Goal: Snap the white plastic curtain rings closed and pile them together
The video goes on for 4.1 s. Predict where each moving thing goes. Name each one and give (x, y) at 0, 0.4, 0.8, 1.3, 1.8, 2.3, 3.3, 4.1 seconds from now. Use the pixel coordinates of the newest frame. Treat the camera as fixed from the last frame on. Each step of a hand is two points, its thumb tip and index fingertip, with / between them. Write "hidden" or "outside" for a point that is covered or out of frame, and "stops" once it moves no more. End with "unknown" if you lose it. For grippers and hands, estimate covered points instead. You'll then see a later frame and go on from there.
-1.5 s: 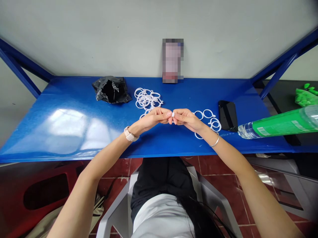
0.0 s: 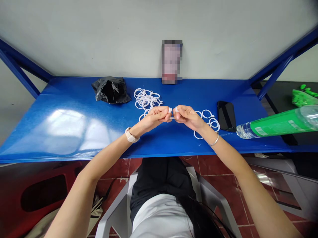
white plastic curtain ring: (172, 114) (154, 99) hidden hidden hidden hidden hidden hidden
white plastic curtain ring: (197, 116) (197, 116) (191, 116) (172, 116) (168, 111) (171, 115) (172, 114) (144, 96)
left hand: (170, 108)/(164, 120) (157, 98)/(156, 103) (152, 101)/(151, 103) (171, 110)/(170, 110) (176, 109)/(170, 114) (177, 114)/(169, 119) (173, 111)/(170, 118) (154, 102)/(154, 106)
right hand: (178, 108)/(178, 118) (194, 106)/(190, 106) (193, 112)/(193, 113) (174, 111)/(173, 112) (170, 110)/(171, 108) (173, 111)/(176, 119) (176, 111)/(178, 119) (201, 112)/(200, 106)

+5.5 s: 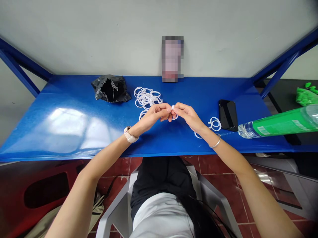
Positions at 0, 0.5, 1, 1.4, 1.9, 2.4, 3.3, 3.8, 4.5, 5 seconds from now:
white plastic curtain ring: (173, 114) (173, 113) (174, 115) (174, 113) (150, 97) hidden hidden hidden hidden hidden
white plastic curtain ring: (199, 134) (199, 134) (199, 134) (199, 134) (199, 134) (199, 134) (181, 120) (177, 108) (177, 114) (176, 118)
white plastic curtain ring: (215, 122) (215, 122) (215, 122) (215, 122) (215, 121) (216, 120) hidden hidden (195, 109) (195, 109)
white plastic curtain ring: (216, 126) (216, 126) (216, 126) (216, 126) (216, 124) (215, 123) hidden hidden (196, 112) (196, 112)
left hand: (174, 107)/(171, 117) (176, 109)/(172, 117) (173, 110)/(167, 118) (173, 109)/(169, 118) (157, 101)/(157, 107) (177, 124)/(180, 120) (178, 125)/(178, 126) (176, 115)/(176, 111) (175, 110)/(169, 122) (174, 115)/(162, 125)
right hand: (172, 108)/(174, 115) (174, 109)/(175, 115) (175, 106)/(181, 115) (176, 108)/(179, 115) (189, 108)/(188, 107) (209, 114)/(210, 118) (184, 105)/(183, 109) (175, 107)/(176, 111) (176, 112)/(178, 120) (177, 116)/(179, 124)

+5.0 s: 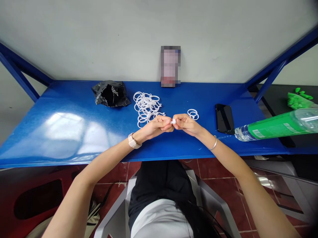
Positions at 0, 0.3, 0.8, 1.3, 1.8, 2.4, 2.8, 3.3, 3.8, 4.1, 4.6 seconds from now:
white plastic curtain ring: (173, 123) (174, 123) (153, 102) hidden hidden hidden hidden hidden hidden hidden hidden
white plastic curtain ring: (192, 113) (192, 113) (192, 113) (188, 112) (172, 119) (171, 120) (172, 120) (156, 107) (148, 102) (143, 106) (128, 115)
white plastic curtain ring: (194, 116) (194, 116) (194, 116) (194, 116) (194, 116) (194, 116) (194, 116) (194, 116) (188, 118) (173, 117) (168, 122)
left hand: (172, 119)/(161, 129) (169, 118)/(159, 128) (159, 106)/(156, 111) (158, 105)/(159, 105) (179, 112)/(170, 121) (174, 117)/(167, 126) (170, 116)/(163, 125) (158, 105)/(155, 111) (151, 105)/(147, 104) (168, 114)/(168, 110) (175, 115)/(168, 123)
right hand: (175, 120)/(177, 128) (181, 118)/(181, 125) (198, 114)/(195, 113) (188, 114)/(188, 116) (171, 114)/(173, 118) (173, 113)/(178, 121) (177, 111)/(183, 120) (185, 112)/(186, 114) (186, 118)/(189, 120) (173, 117)/(174, 118) (172, 114)/(172, 118)

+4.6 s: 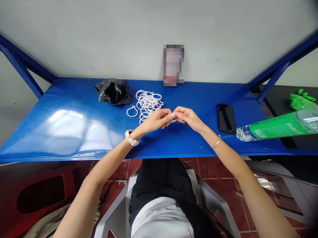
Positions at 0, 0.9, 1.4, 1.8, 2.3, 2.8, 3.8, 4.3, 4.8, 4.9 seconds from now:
white plastic curtain ring: (132, 112) (132, 112) (132, 112) (132, 112) (133, 112) (133, 112) (136, 119) stops
white plastic curtain ring: (174, 118) (177, 119) (165, 108) (146, 97) hidden hidden hidden hidden hidden hidden
white plastic curtain ring: hidden hidden hidden (161, 116) (163, 117) (170, 114) (169, 113) (172, 115) (170, 111) (171, 112)
left hand: (178, 114)/(170, 121) (173, 115)/(165, 123) (166, 102)/(161, 113) (148, 100)/(146, 102) (147, 99)/(146, 99) (134, 109)/(131, 110) (163, 122)/(159, 116) (175, 121)/(173, 111) (173, 106)/(171, 115) (172, 104)/(171, 116)
right hand: (175, 112)/(174, 117) (182, 112)/(184, 120) (175, 111)/(170, 108) (172, 116)/(167, 112) (169, 120)/(166, 119) (177, 112)/(172, 113) (172, 114)/(167, 115) (172, 113)/(172, 107) (173, 111)/(172, 109) (171, 114)/(170, 111)

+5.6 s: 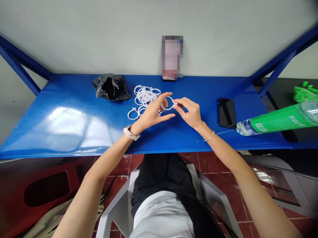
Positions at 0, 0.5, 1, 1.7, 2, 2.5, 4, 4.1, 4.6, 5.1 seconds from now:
left hand: (177, 114)/(173, 95) (172, 110)/(168, 99) (172, 112)/(168, 102) (172, 112)/(169, 103) (171, 111)/(171, 102) (174, 112)/(173, 100) (174, 112)/(175, 103) stops
right hand: (173, 106)/(170, 104) (173, 106)/(171, 104) (173, 108)/(170, 106) (173, 108)/(172, 108) (172, 109)/(170, 108) (171, 108)/(169, 107) (173, 109)/(171, 111) (173, 109)/(171, 111) (173, 110)/(172, 110) (172, 109)/(171, 107)

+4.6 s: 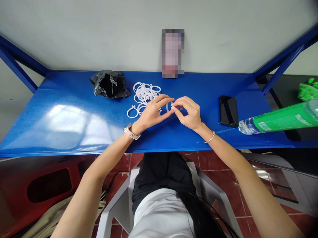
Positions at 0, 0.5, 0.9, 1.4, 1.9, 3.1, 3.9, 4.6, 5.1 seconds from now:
white plastic curtain ring: (169, 106) (170, 105) (171, 103) (172, 105) (175, 104) (175, 106) (177, 104) (174, 107) (173, 108)
left hand: (174, 110)/(175, 101) (175, 109)/(175, 100) (176, 111)/(176, 98) (175, 111)/(178, 99) (172, 105)/(173, 101) (167, 103)/(170, 105) (170, 104)/(171, 101) (170, 105)/(168, 106) (169, 106)/(168, 109)
right hand: (173, 108)/(172, 108) (173, 107)/(171, 105) (177, 106)/(175, 99) (168, 113)/(169, 93) (170, 109)/(169, 95) (170, 110)/(169, 100) (171, 108)/(170, 95) (171, 108)/(168, 105) (170, 109)/(168, 107)

